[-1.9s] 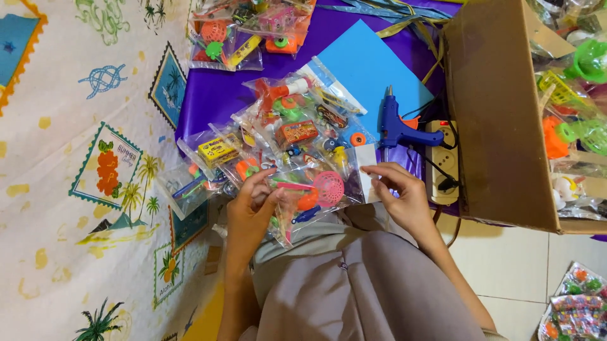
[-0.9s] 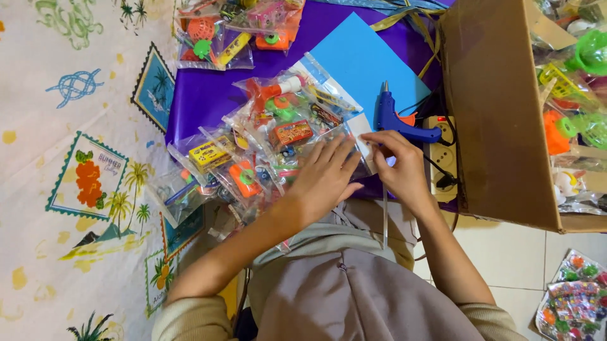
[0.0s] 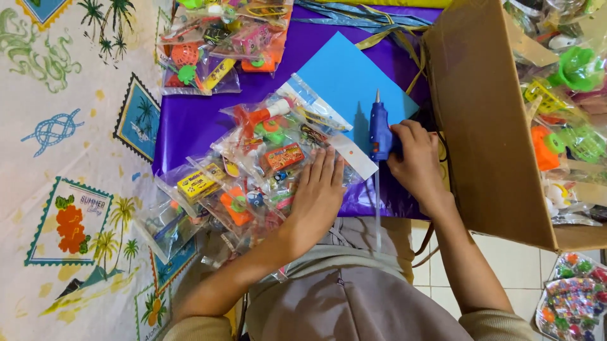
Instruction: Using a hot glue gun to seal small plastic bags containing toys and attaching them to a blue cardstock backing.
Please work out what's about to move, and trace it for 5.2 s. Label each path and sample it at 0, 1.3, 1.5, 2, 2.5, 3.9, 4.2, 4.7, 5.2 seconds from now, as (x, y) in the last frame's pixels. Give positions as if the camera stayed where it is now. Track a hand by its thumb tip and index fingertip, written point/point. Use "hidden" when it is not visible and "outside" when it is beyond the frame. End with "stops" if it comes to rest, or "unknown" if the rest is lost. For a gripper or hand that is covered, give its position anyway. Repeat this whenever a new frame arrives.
right hand: (394, 153)/(392, 129) (374, 151)/(385, 151) (374, 150)/(386, 150) (367, 151)/(381, 147) (367, 152)/(381, 146) (368, 153)/(384, 148) (369, 152)/(385, 152) (372, 153)/(388, 156) (374, 154)/(390, 160)

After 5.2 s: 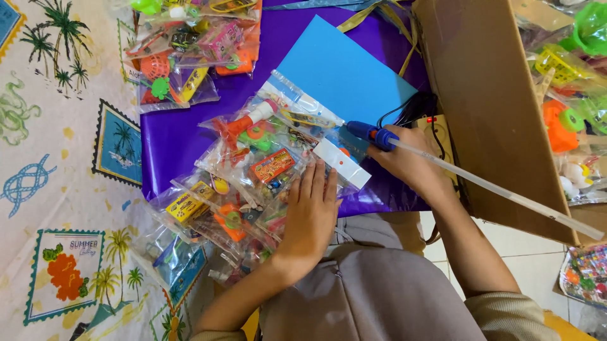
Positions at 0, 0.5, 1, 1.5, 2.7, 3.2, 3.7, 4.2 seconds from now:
blue hot glue gun: (371, 134) (387, 126) (385, 110) (365, 116) (365, 115) (363, 116) (376, 115) (398, 115)
clear toy bag with pink racket and white header: (308, 192) (309, 194) (324, 169) (321, 165) (316, 167) (315, 165) (318, 165) (324, 164)
left hand: (342, 198)/(336, 171) (341, 196)/(336, 168) (355, 161)/(355, 140) (348, 158)/(343, 143) (351, 160)/(337, 141) (348, 162)/(335, 148) (350, 162)/(338, 147) (360, 161)/(341, 149)
right hand: (368, 150)/(386, 154) (378, 142)/(391, 134) (376, 133)/(383, 126) (371, 133)/(373, 127) (371, 136)/(372, 126) (363, 133)/(371, 127) (367, 132)/(376, 125) (381, 126)/(382, 136)

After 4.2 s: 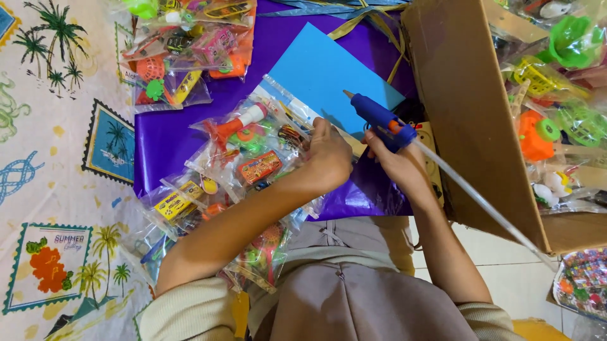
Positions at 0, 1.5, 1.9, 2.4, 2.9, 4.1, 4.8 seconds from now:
blue hot glue gun: (382, 121) (416, 146) (416, 148) (393, 153) (429, 163) (368, 146) (363, 143)
clear toy bag with pink racket and white header: (313, 168) (310, 166) (308, 166) (307, 167) (308, 163) (309, 149) (305, 148)
left hand: (348, 165)/(330, 153) (346, 172)/(330, 137) (345, 176)/(330, 141) (343, 176)/(327, 140) (349, 161)/(333, 151) (335, 122)/(319, 134) (333, 120)/(319, 129)
right hand: (365, 132)/(367, 142) (391, 144)/(384, 154) (386, 149)/(392, 151) (380, 158)/(385, 161) (403, 155)/(408, 161) (358, 158)/(375, 164) (355, 155)/(372, 165)

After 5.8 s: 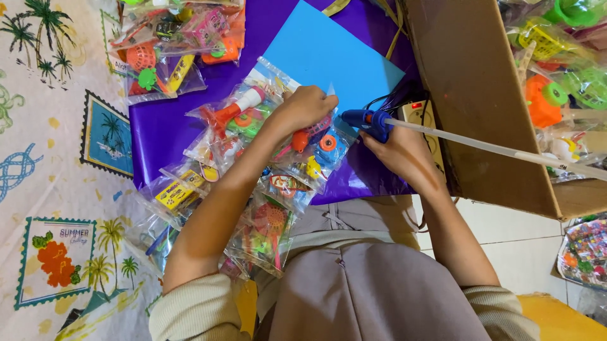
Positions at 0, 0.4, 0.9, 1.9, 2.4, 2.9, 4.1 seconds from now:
blue hot glue gun: (368, 121) (368, 122) (369, 123) (367, 114) (396, 110) (398, 115) (403, 121)
clear toy bag with pink racket and white header: (308, 132) (309, 132) (310, 131) (310, 132) (314, 141) (312, 146) (314, 147)
left hand: (336, 98)/(323, 114) (335, 98)/(324, 115) (336, 98)/(323, 114) (340, 97)/(326, 113) (344, 121)/(330, 127) (348, 137)/(333, 122) (348, 142)/(333, 116)
right hand: (357, 134)/(373, 141) (361, 133)/(373, 142) (362, 134)/(371, 141) (364, 132)/(387, 141) (386, 119)/(404, 129) (384, 125)/(396, 130) (397, 135)/(409, 146)

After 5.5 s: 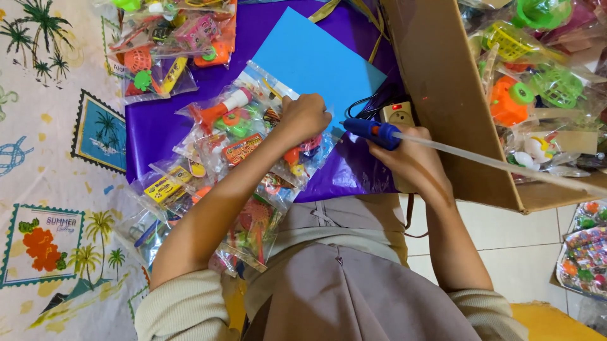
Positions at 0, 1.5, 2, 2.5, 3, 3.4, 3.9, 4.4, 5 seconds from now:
blue hot glue gun: (373, 132) (361, 123) (362, 122) (362, 123) (360, 123) (362, 124) (362, 124) (359, 118) (374, 115)
left hand: (326, 117)/(320, 117) (325, 117)/(319, 117) (324, 116)/(318, 117) (324, 116)/(320, 116) (325, 117)/(319, 117) (324, 116)/(320, 117) (325, 116)/(320, 116) (325, 116)/(321, 119) (334, 131)/(332, 129)
right hand: (370, 148)/(385, 154) (356, 135)/(376, 140) (357, 137)/(376, 140) (358, 136)/(379, 143) (358, 134)/(377, 143) (359, 135)/(376, 142) (361, 134)/(377, 144) (358, 122)/(380, 136) (371, 120)/(391, 125)

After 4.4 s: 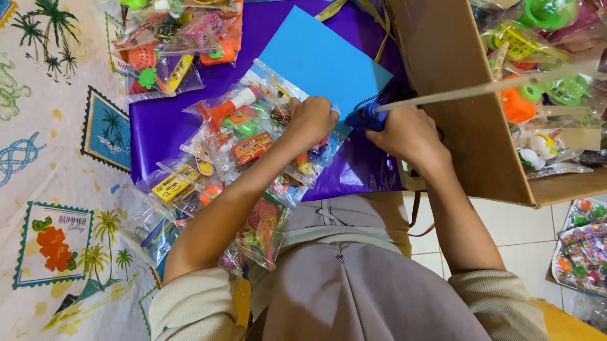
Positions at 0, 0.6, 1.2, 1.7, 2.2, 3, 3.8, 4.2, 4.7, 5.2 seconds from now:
blue hot glue gun: (367, 117) (382, 113) (383, 116) (383, 120) (385, 122) (374, 126) stops
left hand: (331, 115)/(326, 118) (339, 130)/(337, 127) (343, 139)/(335, 125) (342, 139)/(335, 126) (339, 132)/(340, 131) (334, 122)/(331, 123) stops
right hand: (366, 121)/(388, 134) (379, 119)/(398, 124) (381, 130)/(397, 141) (380, 131)/(397, 140) (381, 134)/(397, 144) (374, 137)/(387, 143) stops

